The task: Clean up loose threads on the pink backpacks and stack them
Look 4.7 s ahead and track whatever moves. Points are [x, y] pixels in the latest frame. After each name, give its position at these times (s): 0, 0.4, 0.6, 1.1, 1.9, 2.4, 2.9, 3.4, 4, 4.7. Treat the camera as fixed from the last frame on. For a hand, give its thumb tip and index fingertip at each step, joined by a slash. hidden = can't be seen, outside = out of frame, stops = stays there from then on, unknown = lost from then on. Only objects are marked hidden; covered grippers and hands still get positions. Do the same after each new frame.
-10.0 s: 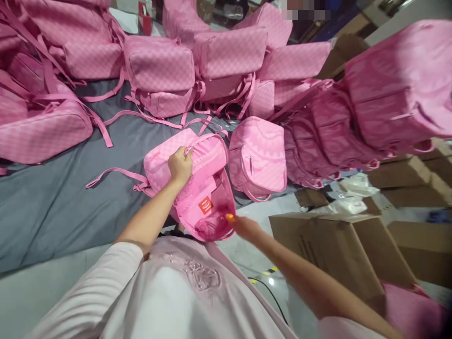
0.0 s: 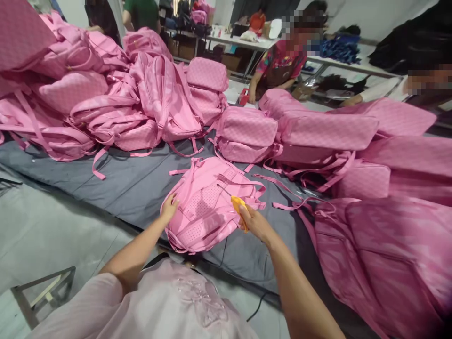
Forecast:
yellow air blow gun: [239, 206] [212, 205] [215, 190] [267, 209] [280, 247] [231, 275] [218, 261] [238, 259] [246, 276] [215, 291]
pink patterned backpack: [208, 204] [207, 200] [208, 200] [207, 195] [217, 200] [216, 200] [232, 205] [237, 207] [239, 208] [241, 207]
left hand: [180, 201]/[179, 194] [175, 193]/[182, 202] [179, 195]/[184, 201] [212, 240]/[212, 217] [230, 236]/[229, 222] [177, 199]/[180, 203] [196, 197]/[203, 205] [205, 202]/[217, 215] [204, 198]/[221, 214] [213, 230]/[210, 225]
right hand: [239, 200]/[234, 205] [212, 200]/[215, 206] [211, 194]/[214, 200] [259, 214]/[264, 220] [287, 246]/[285, 245] [230, 282]/[231, 289] [215, 264]/[220, 267] [233, 261]/[238, 268] [244, 280]/[245, 286] [214, 295]/[215, 301]

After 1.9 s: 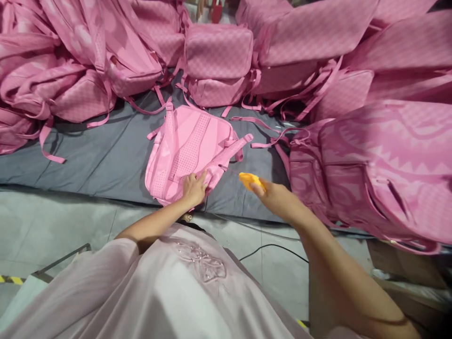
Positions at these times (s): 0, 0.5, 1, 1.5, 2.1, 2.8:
yellow air blow gun: [251, 183] [211, 218] [200, 209] [218, 204] [225, 215] [201, 232]
pink patterned backpack: [191, 155] [191, 156] [205, 156] [211, 157] stops
left hand: [208, 186]/[206, 173] [150, 166]/[154, 168] [168, 158]/[177, 164] [178, 160]/[193, 170] [176, 156]/[196, 168] [188, 185]/[186, 181]
right hand: [256, 180]/[257, 180] [210, 223]/[213, 227] [197, 213]/[203, 214] [214, 206]/[220, 210] [223, 218]/[225, 222] [200, 236]/[202, 239]

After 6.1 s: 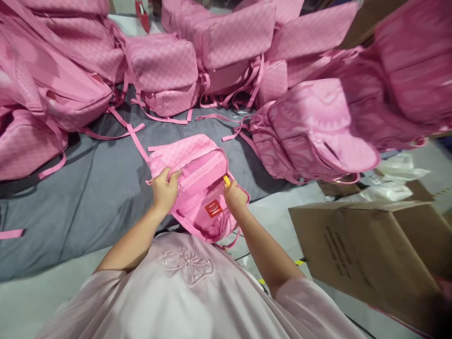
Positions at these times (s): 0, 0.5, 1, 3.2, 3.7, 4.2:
yellow air blow gun: [227, 182] [222, 224] [232, 212] [248, 181] [258, 177] [267, 187]
pink patterned backpack: [198, 184] [203, 183] [210, 182] [206, 167] [208, 165] [203, 171]
left hand: [178, 170]/[173, 182] [199, 166]/[193, 174] [204, 164]/[198, 167] [211, 210]/[210, 205] [215, 209]/[214, 209] [184, 177]/[182, 179]
right hand: [226, 183]/[232, 185] [224, 214]/[225, 231] [239, 204]/[229, 215] [245, 191]/[260, 185] [252, 188]/[265, 185] [255, 187]/[258, 191]

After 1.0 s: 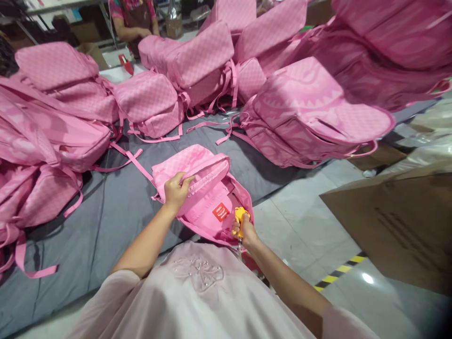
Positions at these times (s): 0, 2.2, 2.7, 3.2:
yellow air blow gun: [240, 218] [242, 183] [252, 178] [269, 184]
pink patterned backpack: [203, 193] [204, 178] [205, 175] [202, 183]
left hand: [191, 177]/[188, 181] [218, 220]/[217, 215] [222, 218]/[221, 218] [184, 192]/[184, 194]
right hand: [245, 208]/[238, 221] [242, 194]/[255, 184] [249, 190]/[260, 183] [256, 188]/[261, 190]

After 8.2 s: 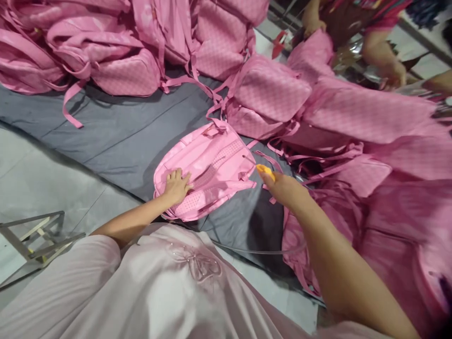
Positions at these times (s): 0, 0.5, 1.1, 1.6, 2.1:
yellow air blow gun: [266, 173] [270, 225] [240, 240] [201, 220] hidden
pink patterned backpack: [205, 171] [211, 173] [214, 170] [215, 170] [219, 168]
left hand: [193, 186]/[192, 174] [199, 186]/[202, 188] [176, 170]/[177, 171] [189, 175]/[195, 181] [188, 169]/[198, 177]
right hand: [249, 178]/[254, 185] [271, 221]/[263, 228] [238, 242]/[237, 244] [199, 223]/[202, 224] unknown

